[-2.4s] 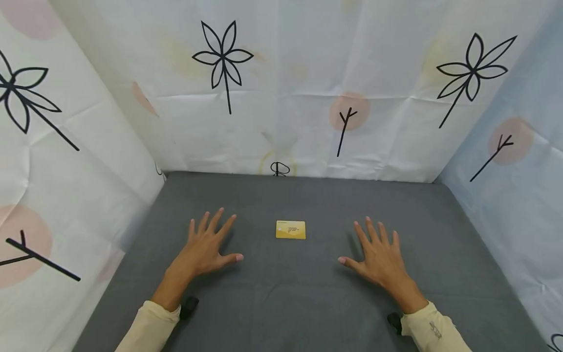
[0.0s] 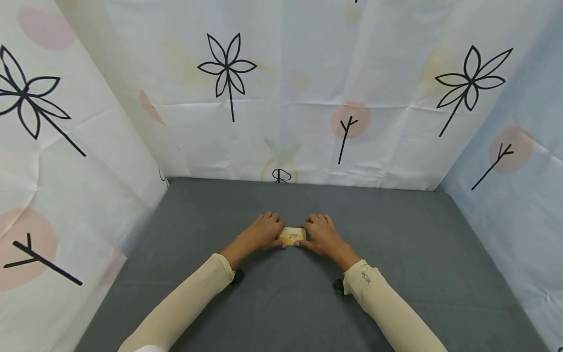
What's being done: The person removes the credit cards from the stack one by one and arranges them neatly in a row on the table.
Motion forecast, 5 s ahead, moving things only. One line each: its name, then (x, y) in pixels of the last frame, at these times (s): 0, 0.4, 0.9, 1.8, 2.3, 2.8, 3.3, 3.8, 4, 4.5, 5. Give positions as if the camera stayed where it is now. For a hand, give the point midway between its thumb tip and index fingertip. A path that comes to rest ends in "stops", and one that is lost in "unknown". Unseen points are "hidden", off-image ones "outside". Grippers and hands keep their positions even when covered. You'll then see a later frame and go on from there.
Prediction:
yellow credit card: (292, 236) (292, 235) (293, 235) (294, 234) (294, 234) (292, 236) (290, 237) (288, 239) (287, 241) (283, 244) (280, 247)
left hand: (285, 237) (285, 238) (285, 237) (286, 234) (285, 236) (283, 237) (281, 239) (279, 242) (278, 244) (275, 246) (271, 251)
right hand: (297, 236) (297, 238) (296, 237) (298, 238) (299, 237) (296, 240) (295, 241) (294, 245) (293, 246) (289, 249) (288, 252)

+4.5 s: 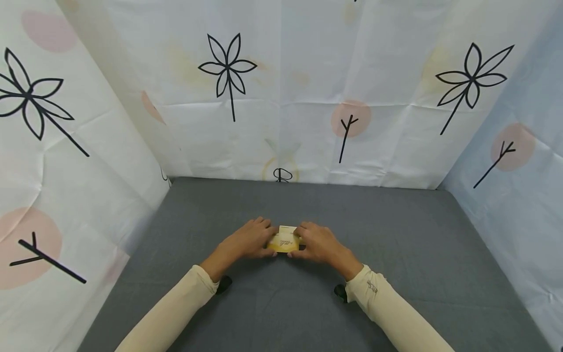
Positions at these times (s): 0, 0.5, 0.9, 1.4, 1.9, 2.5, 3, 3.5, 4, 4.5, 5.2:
yellow credit card: (284, 242) (281, 246) (279, 249) (278, 251) (275, 254) (271, 257) (269, 257) (268, 258) (265, 259) (263, 259) (261, 261)
left hand: (275, 245) (272, 250) (269, 253) (267, 255) (264, 259) (260, 261) (257, 261) (255, 261) (253, 261) (251, 263) (249, 264)
right hand: (290, 248) (288, 250) (287, 253) (287, 255) (284, 259) (281, 261) (280, 261) (278, 262) (276, 263) (274, 264) (272, 266)

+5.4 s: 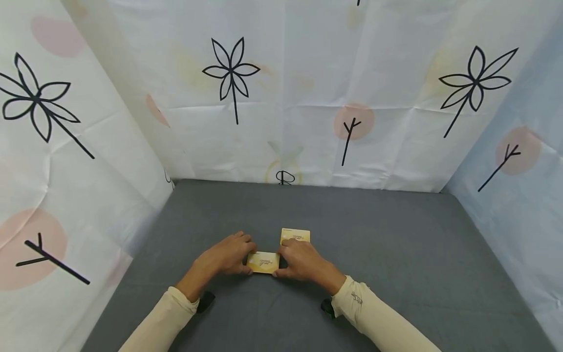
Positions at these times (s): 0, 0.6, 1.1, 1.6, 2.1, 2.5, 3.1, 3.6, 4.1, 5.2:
left hand: (251, 265) (249, 266) (246, 267) (244, 267) (245, 268) (245, 267) (245, 267) (248, 264) (257, 255) (279, 237)
right hand: (274, 267) (271, 269) (269, 268) (268, 269) (268, 269) (269, 268) (268, 268) (270, 263) (286, 249) (299, 241)

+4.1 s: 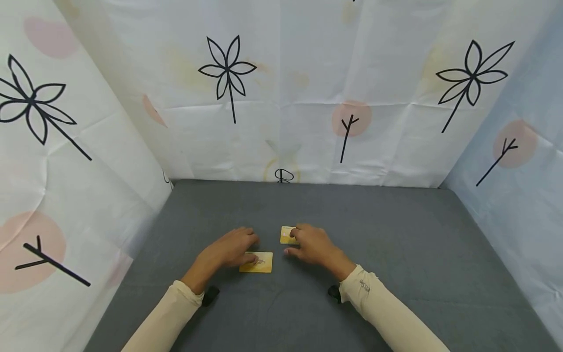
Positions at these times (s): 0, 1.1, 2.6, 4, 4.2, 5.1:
left hand: (256, 254) (278, 235) (285, 237) stops
right hand: (286, 247) (298, 239) stops

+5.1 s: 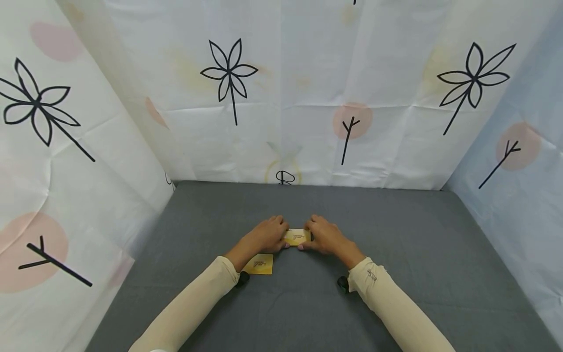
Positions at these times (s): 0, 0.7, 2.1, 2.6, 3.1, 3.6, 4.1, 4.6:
yellow credit card: (296, 238) (297, 238) (297, 243) (296, 244) (295, 246) (293, 250) (292, 256) (291, 261)
left hand: (288, 238) (286, 240) (286, 247) (284, 249) (284, 250) (282, 254) (280, 261) (279, 265)
right hand: (301, 242) (301, 242) (301, 247) (301, 249) (300, 251) (298, 255) (298, 261) (297, 265)

